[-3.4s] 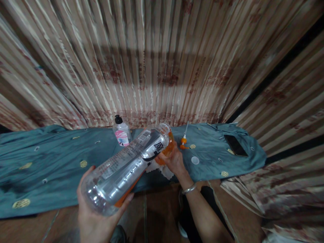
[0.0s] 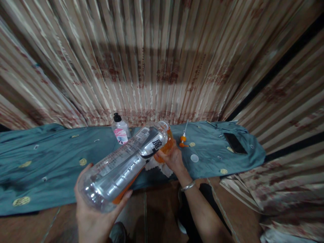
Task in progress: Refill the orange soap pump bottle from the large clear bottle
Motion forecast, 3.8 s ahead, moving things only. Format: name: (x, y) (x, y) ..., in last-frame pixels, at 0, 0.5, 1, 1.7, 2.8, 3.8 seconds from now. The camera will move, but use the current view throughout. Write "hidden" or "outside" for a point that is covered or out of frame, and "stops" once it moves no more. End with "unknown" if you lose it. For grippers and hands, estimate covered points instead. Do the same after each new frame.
large clear bottle with silver label: (124, 167) hidden hidden (127, 161) (128, 160) (131, 159)

